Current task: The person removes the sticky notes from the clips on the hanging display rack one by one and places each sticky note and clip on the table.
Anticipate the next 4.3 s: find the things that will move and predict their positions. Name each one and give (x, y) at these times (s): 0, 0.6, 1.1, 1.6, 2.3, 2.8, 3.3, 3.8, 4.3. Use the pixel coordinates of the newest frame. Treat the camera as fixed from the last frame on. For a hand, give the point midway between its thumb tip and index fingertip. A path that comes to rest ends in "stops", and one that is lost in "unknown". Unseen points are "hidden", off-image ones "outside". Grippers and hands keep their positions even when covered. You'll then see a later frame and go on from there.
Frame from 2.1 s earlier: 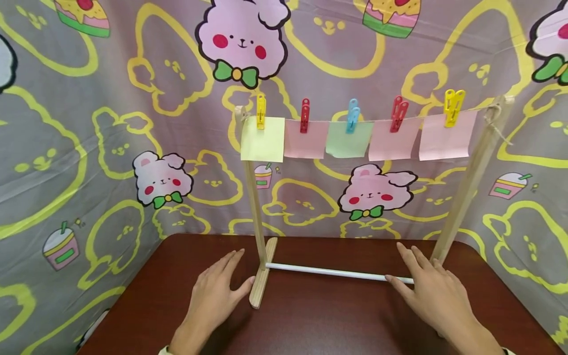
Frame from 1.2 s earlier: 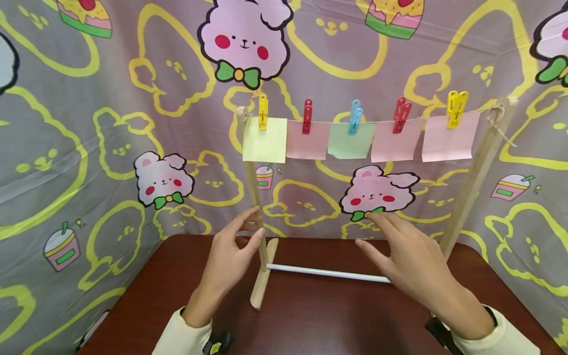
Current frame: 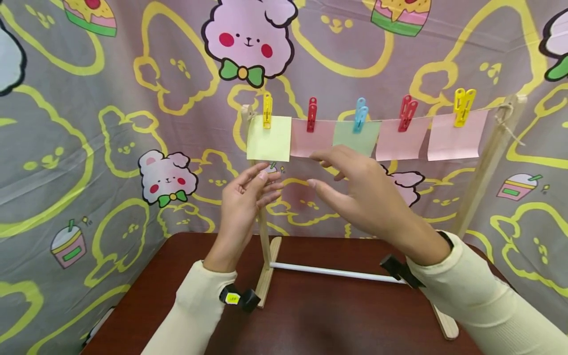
left hand: (268, 167) (271, 158) stops
right hand: (309, 172) (282, 134) (271, 107) (270, 95) (269, 92) (267, 96) (267, 98) (268, 97) (272, 91)

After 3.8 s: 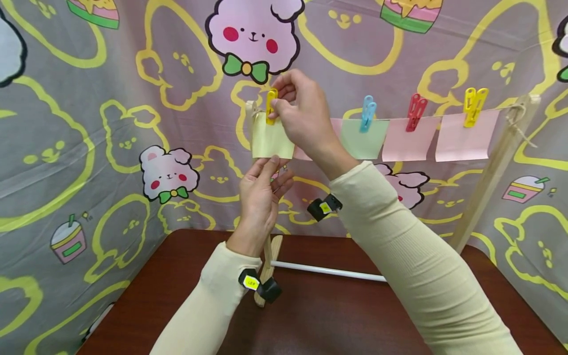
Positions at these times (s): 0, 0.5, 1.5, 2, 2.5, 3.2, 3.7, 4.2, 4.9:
yellow sticky note: (272, 137) (273, 137) (263, 155) (253, 172) (241, 194) (231, 228) (231, 242) (233, 247) (241, 256)
yellow plastic clip: (272, 106) (274, 101) (276, 105) (293, 134) (329, 169) (359, 217) (373, 247) (378, 270) (372, 288)
left hand: (277, 156) (278, 158) (265, 175) (256, 190) (241, 207) (223, 244) (220, 252) (221, 256) (229, 259)
right hand: (272, 94) (276, 87) (279, 96) (300, 131) (336, 168) (367, 220) (378, 249) (381, 271) (374, 290)

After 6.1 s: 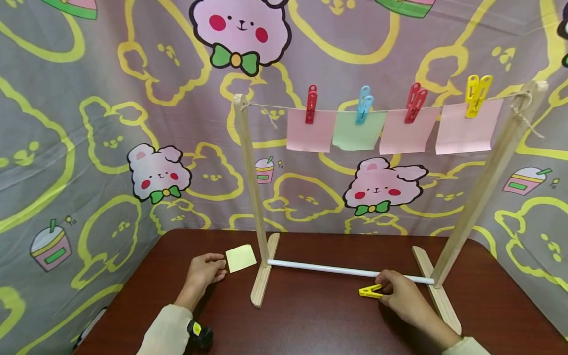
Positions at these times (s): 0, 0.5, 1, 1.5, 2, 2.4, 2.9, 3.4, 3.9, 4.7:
left hand: (223, 260) (221, 261) (225, 256) (227, 251) (233, 247) (237, 243) (249, 234) (265, 224) (275, 211) (296, 183)
right hand: (379, 294) (380, 293) (381, 282) (380, 270) (377, 264) (376, 258) (373, 247) (367, 236) (358, 216) (342, 183)

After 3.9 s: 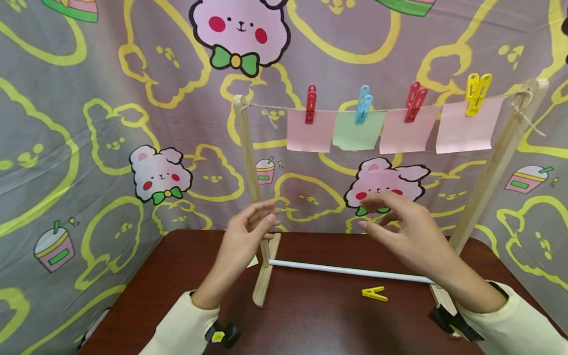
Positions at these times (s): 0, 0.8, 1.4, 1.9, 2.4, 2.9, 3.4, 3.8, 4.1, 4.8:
left hand: (276, 211) (296, 184) (300, 159) (304, 145) stops
right hand: (358, 216) (342, 183) (329, 153) (317, 125) (314, 107) (314, 101) (312, 95) (309, 95) (307, 96) (307, 102)

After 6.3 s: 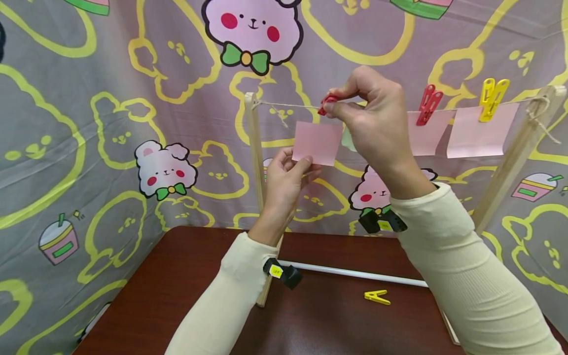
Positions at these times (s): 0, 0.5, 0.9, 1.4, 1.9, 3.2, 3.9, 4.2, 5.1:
pink sticky note: (317, 144) (318, 159) (320, 176) (314, 199) (303, 225) (244, 245) (237, 256) stops
red plastic clip: (328, 105) (329, 104) (336, 122) (363, 153) (380, 191) (392, 288) (398, 308) (399, 311) (400, 313)
left hand: (309, 154) (308, 167) (306, 179) (299, 197) (286, 222) (210, 252) (202, 262) stops
right hand: (328, 103) (329, 107) (337, 123) (363, 154) (384, 192) (394, 292) (401, 312) (402, 314) (405, 317)

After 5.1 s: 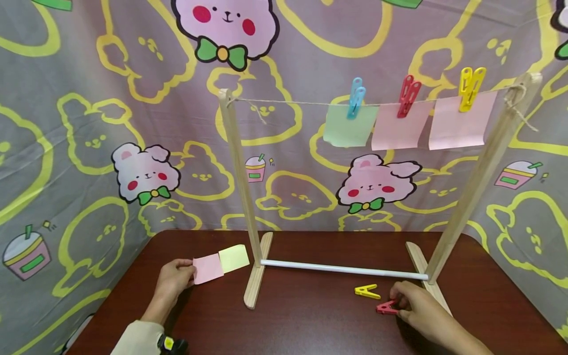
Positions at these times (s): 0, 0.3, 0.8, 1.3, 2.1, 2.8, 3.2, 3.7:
pink sticky note: (208, 268) (205, 272) (196, 276) stops
left hand: (192, 268) (190, 269) (187, 266) (202, 249) (244, 233) (276, 219) (300, 203) (317, 181)
right hand: (395, 310) (396, 308) (396, 296) (390, 273) (398, 235) (388, 203) (384, 181) (374, 152)

